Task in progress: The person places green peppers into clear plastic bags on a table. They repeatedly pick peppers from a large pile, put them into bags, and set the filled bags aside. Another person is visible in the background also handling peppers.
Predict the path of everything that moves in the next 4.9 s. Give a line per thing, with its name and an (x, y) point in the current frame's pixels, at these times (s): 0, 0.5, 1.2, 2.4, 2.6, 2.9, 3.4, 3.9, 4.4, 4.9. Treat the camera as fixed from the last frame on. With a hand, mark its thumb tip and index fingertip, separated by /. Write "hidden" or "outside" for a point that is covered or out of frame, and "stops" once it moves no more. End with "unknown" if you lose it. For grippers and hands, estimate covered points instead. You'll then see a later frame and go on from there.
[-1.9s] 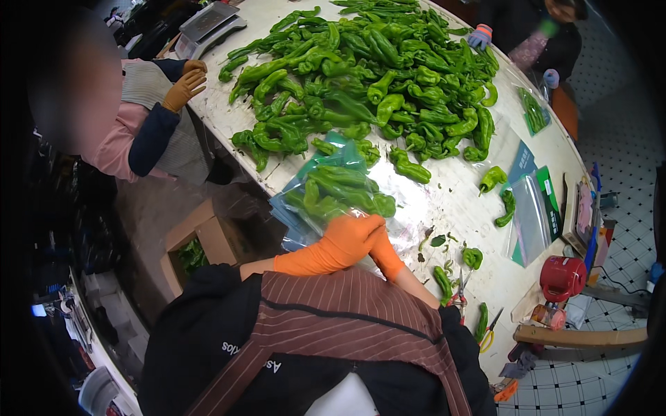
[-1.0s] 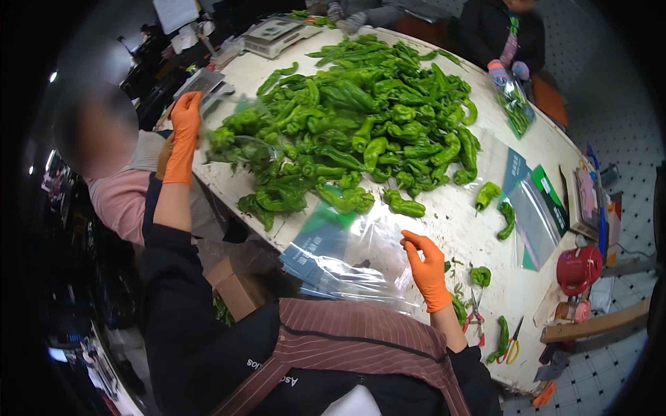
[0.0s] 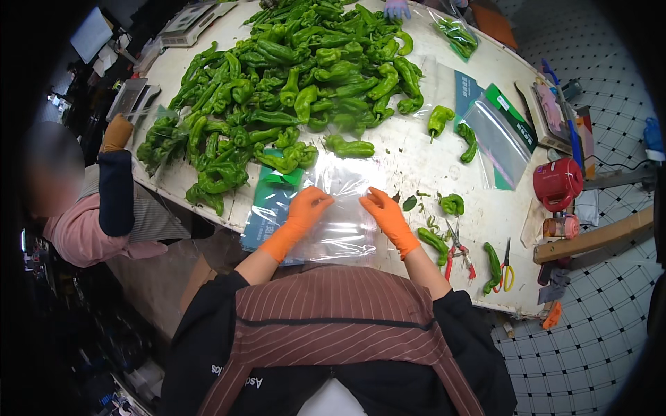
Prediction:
small green pepper: hidden hidden (344, 124) (330, 215) stops
dark green pepper: hidden hidden hidden (364, 121) (373, 115) (387, 109) (449, 106) (446, 110) (429, 136) (439, 153)
light green pepper: (439, 119) (439, 119) (439, 119) (439, 119) (439, 119) (439, 119) (440, 118) (436, 120) (410, 150) (412, 152)
left hand: (331, 203)/(328, 202) (329, 203)/(322, 196) (310, 202)/(308, 201) (312, 193)/(313, 188) (320, 197)/(320, 192) (320, 199)/(320, 194) (322, 200)/(321, 194) (322, 202)/(322, 197) (326, 203)/(324, 195) (328, 208)/(326, 196)
right hand: (364, 201)/(370, 190) (353, 198)/(350, 185) (346, 115)/(353, 96) (339, 167)/(338, 166) (351, 129)/(357, 117) (361, 138)/(369, 126) (438, 124)/(450, 112) (431, 140)/(441, 124) (411, 180)/(428, 174) (416, 181)/(447, 159)

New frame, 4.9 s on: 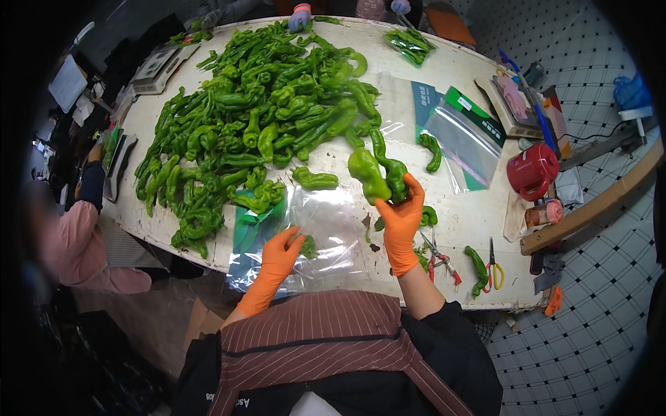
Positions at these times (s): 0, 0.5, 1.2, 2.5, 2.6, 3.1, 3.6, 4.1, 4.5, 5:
clear plastic zip bag: (299, 237) (292, 237) (270, 235) (287, 233) (286, 233) (286, 235) (276, 234) (288, 234) stops
dark green pepper: (392, 172) (373, 205) hidden hidden hidden hidden hidden hidden hidden hidden
light green pepper: (368, 175) (357, 215) hidden hidden hidden hidden hidden hidden hidden hidden
bunch of green peppers: hidden hidden hidden (307, 157) (311, 162) (345, 243) (278, 233) (294, 233) stops
thick green pepper: (315, 180) (315, 180) (315, 180) (315, 180) (315, 180) (315, 180) (315, 180) (315, 180) (314, 178) (268, 143)
left hand: (302, 240)/(298, 229) (301, 237)/(299, 228) (290, 240)/(291, 229) (282, 251)/(287, 251) (282, 247)/(287, 247) (282, 231)/(286, 230) (299, 240)/(296, 230) (285, 235)/(285, 232) stops
right hand: (376, 202)/(403, 175) (386, 225)/(378, 192) (288, 265)/(279, 244) (315, 148)/(311, 137) (323, 153)/(315, 143) (360, 238)/(338, 229) (288, 223)/(284, 218) (316, 205)/(311, 198) (303, 188)/(306, 173) (264, 135)/(263, 115)

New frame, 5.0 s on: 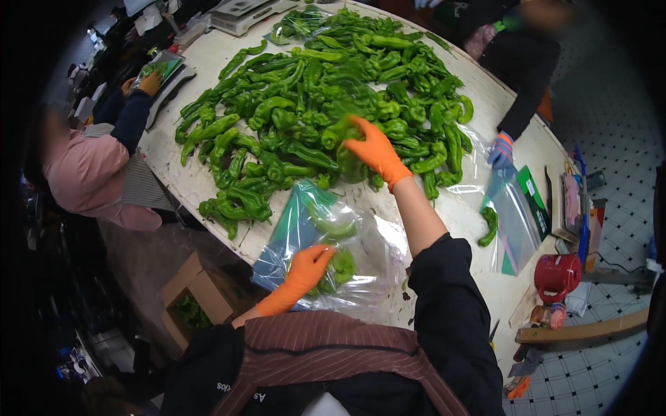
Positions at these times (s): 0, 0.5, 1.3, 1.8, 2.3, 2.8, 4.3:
thick green pepper: (350, 154) (327, 116) (329, 111) (346, 146) (398, 245) (336, 258) hidden
left hand: (331, 253)/(330, 252) (333, 255)/(332, 253) (331, 252)/(333, 249) (333, 252)/(334, 249) (335, 259)/(333, 255) (326, 256)/(324, 247) (284, 210)/(287, 209)
right hand: (349, 143)/(353, 119) (321, 146)/(325, 117) (329, 129)/(328, 125) (349, 155)/(345, 135) (428, 252)/(416, 220) (326, 271)/(329, 244) (367, 240)/(363, 239)

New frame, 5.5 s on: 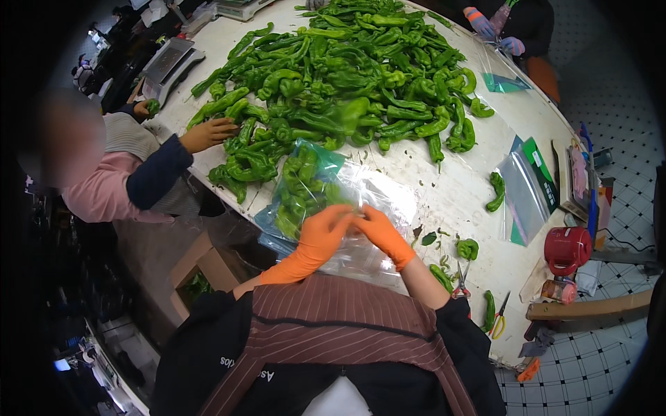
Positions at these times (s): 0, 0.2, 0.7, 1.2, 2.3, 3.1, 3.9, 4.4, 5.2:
clear plastic zip bag: (323, 198) (319, 193) (314, 198) (314, 186) (320, 189) (317, 200) (301, 202) (262, 142) (162, 58)
clear plastic zip bag: (369, 224) (369, 224) (369, 224) (369, 224) (369, 224) (369, 224) (369, 224) (332, 222) (339, 215)
tapered green pepper: hidden hidden hidden hidden (402, 92) (377, 242) (325, 222) hidden hidden
left hand: (347, 215)/(346, 208) (308, 187)/(311, 184) (268, 157)/(274, 159) (321, 203)/(326, 203) (333, 208)/(336, 210) (342, 218)/(342, 209) (274, 173)/(277, 171) (172, 84)/(176, 86) (344, 215)/(343, 199)
right hand: (351, 219)/(348, 211) (345, 209)/(344, 195) (391, 166)/(390, 155) (362, 113)/(346, 104) (395, 99)/(400, 89) (398, 249)/(394, 236) (356, 228)/(358, 222) (391, 201)/(386, 196) (385, 230)/(388, 221)

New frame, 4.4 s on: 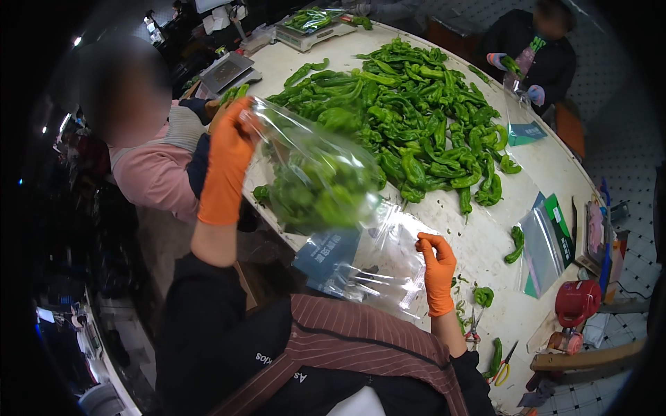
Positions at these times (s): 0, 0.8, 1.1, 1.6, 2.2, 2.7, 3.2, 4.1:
clear plastic zip bag: (317, 172) (229, 71) stops
clear plastic zip bag: (366, 255) (372, 250) (375, 249) (369, 245) (358, 245) (368, 245) (370, 243) (366, 240)
pair of green peppers: hidden hidden hidden (411, 183) (408, 176) (437, 210) (376, 243) (353, 240)
left hand: (244, 99)/(248, 102) (375, 251)/(376, 236) (383, 255)/(381, 252) (386, 257)/(378, 241) (360, 242)/(358, 238) (373, 244)/(374, 239) (385, 254)/(394, 243) (362, 272)/(383, 243)
right hand: (422, 243)/(418, 238) (410, 271)/(414, 263) (426, 268)/(435, 261) (396, 248)/(385, 251) (400, 191)/(428, 175) (450, 227)/(433, 223) (378, 264)/(388, 243) (371, 259)/(376, 241)

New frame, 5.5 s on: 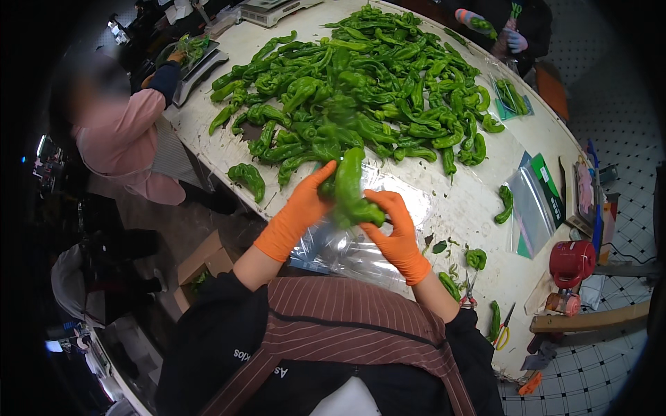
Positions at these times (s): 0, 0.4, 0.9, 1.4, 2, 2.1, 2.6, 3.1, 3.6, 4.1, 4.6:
clear plastic zip bag: (359, 229) (359, 229) (359, 229) (351, 217) (345, 207) (350, 208) (356, 219) stops
handful of green peppers: (351, 189) (361, 204) (420, 192) (400, 251) (313, 224) (324, 226) stops
long curved green pepper: hidden hidden (295, 164) (295, 164) (295, 164) (295, 164) (302, 160) (336, 147) (443, 215) (450, 287) hidden
long wrinkled green pepper: hidden hidden hidden hidden hidden hidden (287, 145) (309, 135) (355, 194) (353, 200) (420, 215)
left hand: (326, 161)/(340, 163) (346, 209)/(349, 191) (368, 180)/(378, 167) (374, 232)/(384, 215) (368, 240)/(378, 228) (364, 242)/(372, 225) (297, 169)/(282, 141) (326, 167)/(300, 128) (368, 220)/(363, 179) (342, 177)/(358, 179) (380, 214)/(371, 189)
right hand: (362, 227)/(367, 194) (386, 238)/(374, 208) (424, 224)/(433, 189) (410, 270)/(407, 246) (326, 240)/(322, 221) (344, 244)/(341, 226) (410, 239)/(408, 225) (388, 203)/(395, 176) (472, 211)/(473, 201) (440, 264)/(451, 251) (441, 236)/(423, 222)

